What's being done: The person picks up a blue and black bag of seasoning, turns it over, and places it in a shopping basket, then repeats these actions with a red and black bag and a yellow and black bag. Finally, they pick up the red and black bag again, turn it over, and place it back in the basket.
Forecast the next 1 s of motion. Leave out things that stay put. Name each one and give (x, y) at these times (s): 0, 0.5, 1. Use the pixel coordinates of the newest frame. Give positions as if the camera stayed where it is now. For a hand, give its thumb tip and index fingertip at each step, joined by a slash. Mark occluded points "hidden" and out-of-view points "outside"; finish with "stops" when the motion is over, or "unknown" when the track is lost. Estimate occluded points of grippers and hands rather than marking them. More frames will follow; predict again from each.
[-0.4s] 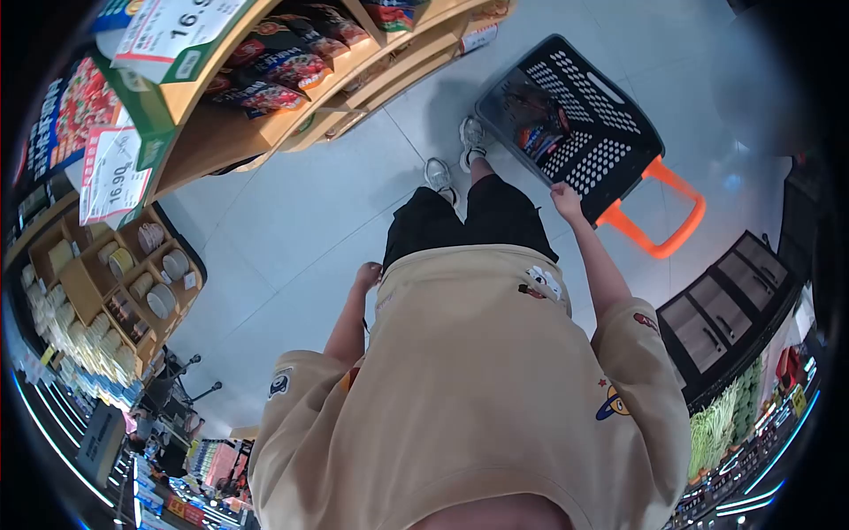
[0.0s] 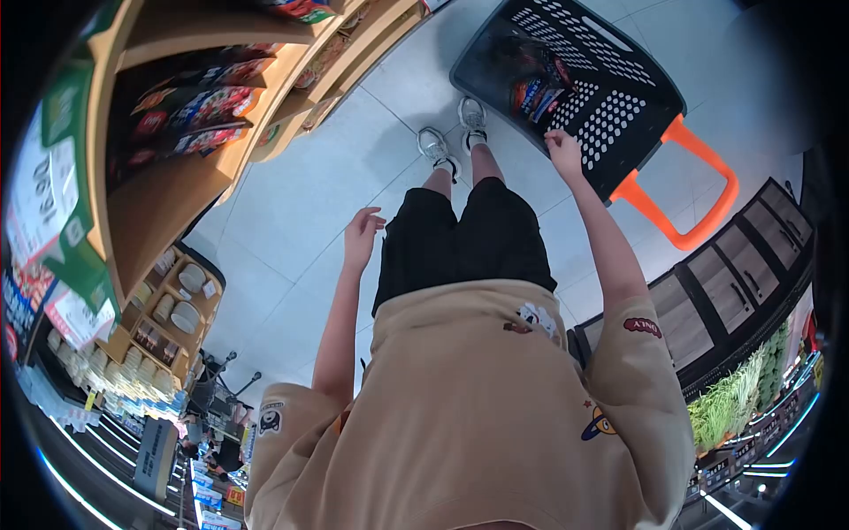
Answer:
blue and black seasoning bag: (536, 95) (533, 90) (531, 79)
left hand: (372, 219)/(379, 211) (383, 261)/(388, 258) (385, 222)/(386, 219)
right hand: (549, 139)/(548, 136) (531, 106)/(538, 114) (545, 96)/(546, 88)

